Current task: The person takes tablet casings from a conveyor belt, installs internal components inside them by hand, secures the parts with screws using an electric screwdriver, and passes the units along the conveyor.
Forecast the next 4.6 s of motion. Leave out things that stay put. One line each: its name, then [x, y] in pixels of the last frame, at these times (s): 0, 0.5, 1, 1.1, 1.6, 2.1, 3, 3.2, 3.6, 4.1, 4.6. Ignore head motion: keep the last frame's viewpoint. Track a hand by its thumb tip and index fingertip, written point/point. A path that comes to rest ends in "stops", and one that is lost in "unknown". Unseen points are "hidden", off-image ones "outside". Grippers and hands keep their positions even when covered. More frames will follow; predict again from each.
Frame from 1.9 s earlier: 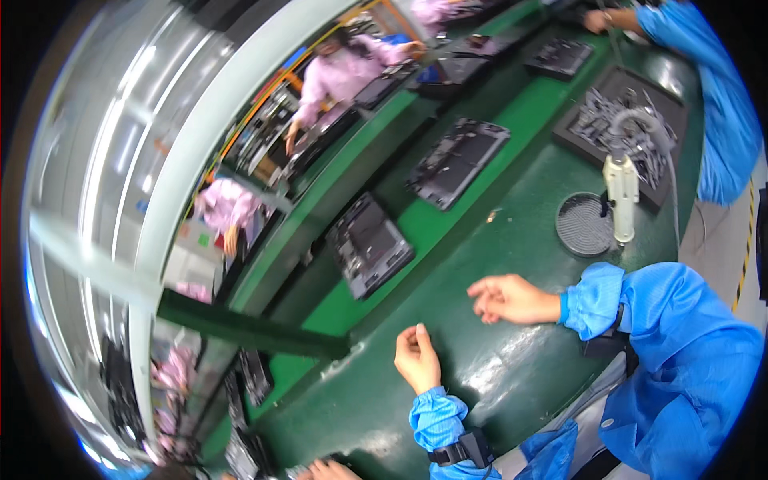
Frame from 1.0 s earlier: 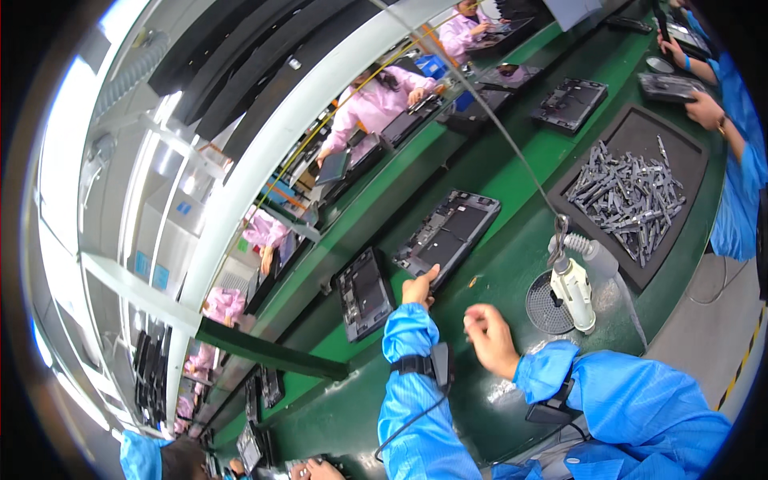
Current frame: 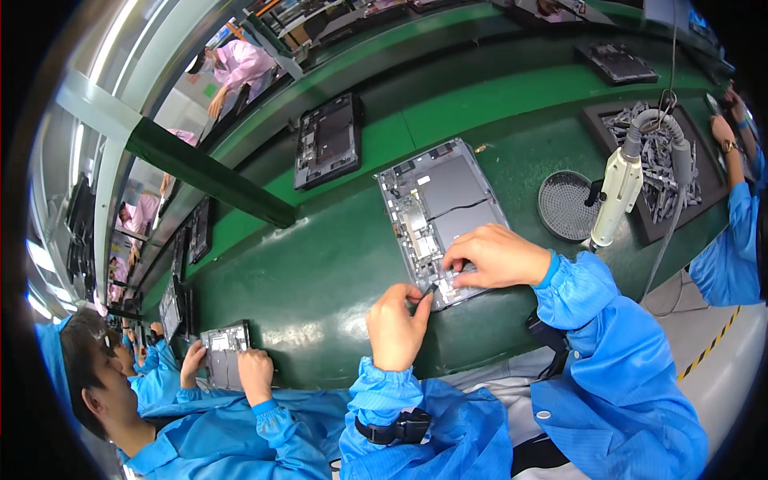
small black wired speaker module: [432, 290] hidden hidden hidden hidden hidden hidden hidden [432, 283] [448, 291] [446, 286]
left hand: [426, 296]/[415, 299] [426, 284]/[412, 280] [431, 273]/[426, 268] [434, 271]/[424, 264] [422, 243]/[413, 238] [423, 237]/[415, 237] [444, 271]/[434, 258] [446, 281]/[438, 264] [386, 243]/[384, 244] [408, 267]/[405, 264] [443, 305]/[441, 283]
right hand: [459, 279]/[454, 266] [447, 260]/[443, 248] [433, 261]/[437, 257] [435, 253]/[439, 247] [431, 245]/[432, 238] [437, 241]/[437, 234] [456, 252]/[460, 247] [467, 264]/[470, 259] [448, 279]/[449, 272] [463, 279]/[463, 275] [467, 270]/[465, 265]

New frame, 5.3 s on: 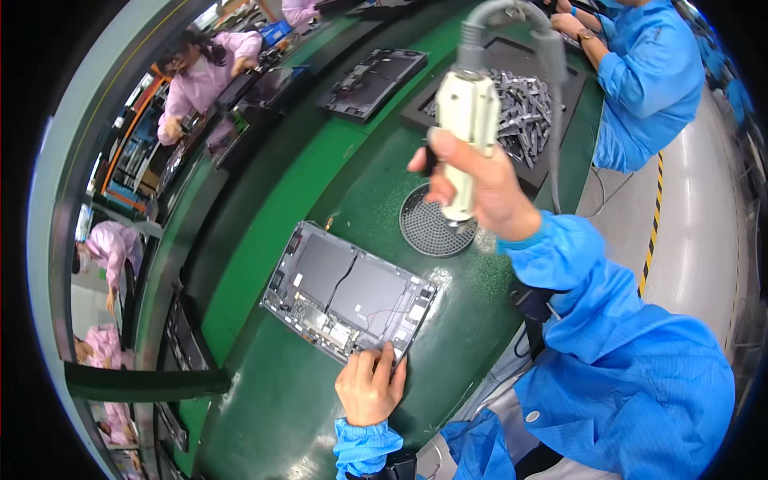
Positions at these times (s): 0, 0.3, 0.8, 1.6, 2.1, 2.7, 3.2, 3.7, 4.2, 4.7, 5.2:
cream electric screwdriver: [464, 142] [428, 167] [433, 163] [376, 318] [373, 325] [448, 162] [435, 165] [430, 191] [335, 366] [364, 374] [501, 184]
left hand: [399, 361]/[391, 349] [397, 363]/[389, 354] [402, 372]/[387, 357] [407, 360]/[393, 354] [409, 361]/[394, 356] [408, 365]/[399, 348] [404, 369]/[394, 353] [405, 373]/[384, 349] [404, 368]/[387, 347] [404, 368]/[388, 355] [404, 357]/[402, 336]
right hand: [431, 143]/[422, 147] [391, 174]/[398, 191] [395, 171]/[404, 188] [397, 322]/[368, 322] [380, 351]/[370, 335] [445, 142]/[414, 167] [414, 157]/[407, 175] [448, 148]/[410, 179] [378, 357]/[354, 348] [362, 405]/[364, 369] [500, 161]/[482, 167]

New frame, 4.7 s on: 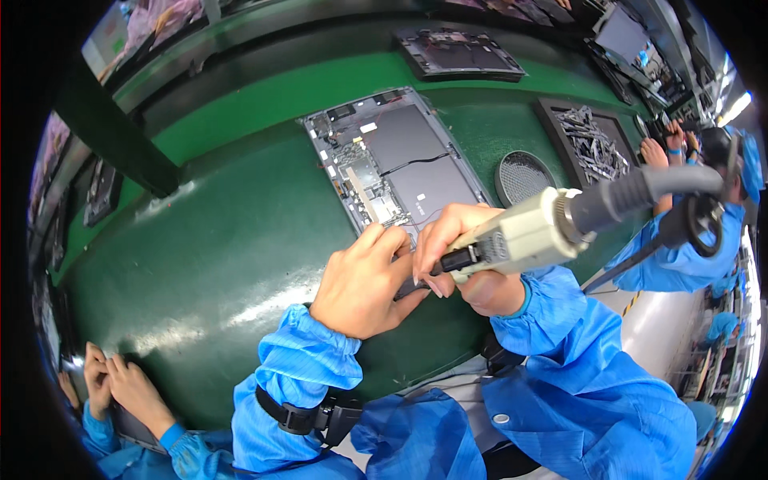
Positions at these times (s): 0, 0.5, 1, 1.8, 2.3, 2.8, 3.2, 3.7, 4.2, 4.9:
open gray tablet casing: [394, 180] [394, 180] [404, 180] [254, 63] stops
open gray tablet casing: [460, 55] [460, 55] [460, 55] [460, 55] [460, 55] [406, 54] [402, 59] [392, 169] [397, 184] [384, 186]
cream electric screwdriver: [514, 240] [617, 191] [601, 185] stops
small black wired speaker module: hidden hidden hidden hidden hidden hidden hidden [432, 186] [432, 186] [417, 198]
left hand: [414, 291]/[415, 265] [417, 280]/[438, 255] [376, 243]/[353, 264] [283, 182]/[278, 180] [304, 179]/[299, 183] [371, 74]/[329, 81] [372, 76]/[350, 93] [460, 280]/[457, 273] [355, 221]/[325, 192] [356, 230]/[342, 198]
right hand: [475, 284]/[426, 254] [614, 179]/[589, 173] [495, 242]/[509, 210] [342, 84]/[349, 82] [399, 233]/[390, 219] [411, 193]/[408, 196] [420, 178]/[415, 168] [432, 187]/[433, 139] [460, 175]/[461, 147] [431, 214]/[416, 190]

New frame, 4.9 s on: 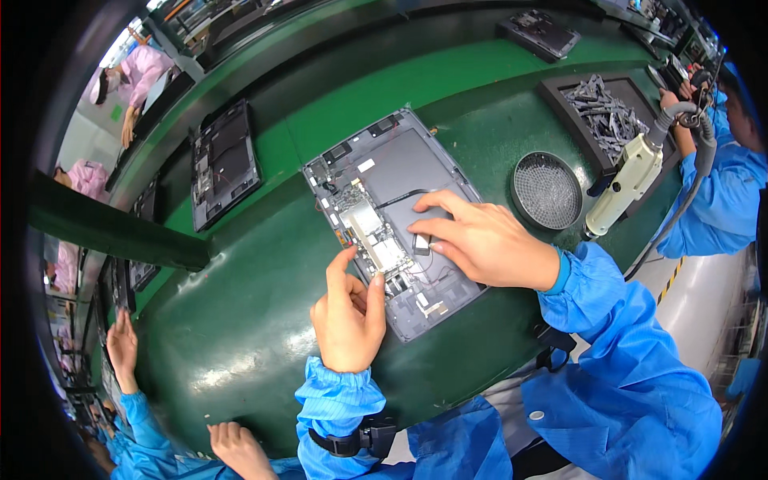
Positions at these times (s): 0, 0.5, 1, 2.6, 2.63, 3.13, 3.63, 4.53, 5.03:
cream electric screwdriver: [625, 182] [625, 182] [625, 182] [617, 161] [616, 154] [578, 139] [580, 139] [538, 238] [580, 180]
small black wired speaker module: [421, 242] [424, 298] [432, 309] [450, 297] stops
left hand: [372, 278]/[351, 251] [377, 282]/[373, 275] [399, 298]/[395, 299] [424, 313]/[424, 304] [423, 313]/[423, 305] [423, 317]/[423, 304] [427, 317]/[427, 304] [442, 316]/[438, 298] [443, 314]/[443, 294]
right hand: [445, 248]/[423, 228] [436, 298]/[430, 281] [449, 309]/[438, 303] [613, 150]/[575, 144] [613, 140]/[574, 137] [557, 124]/[538, 133] [557, 126]/[539, 130] [559, 269]/[460, 253] [607, 177]/[492, 160]

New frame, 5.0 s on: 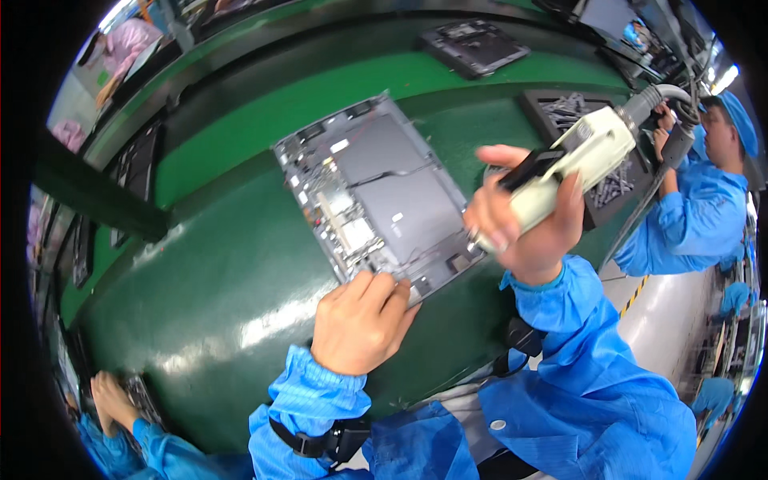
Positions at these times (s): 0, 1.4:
cream electric screwdriver: [562, 174] [593, 160]
left hand: [406, 310]/[408, 289] [390, 319]/[390, 288]
right hand: [588, 173]/[474, 149] [605, 141]/[547, 134]

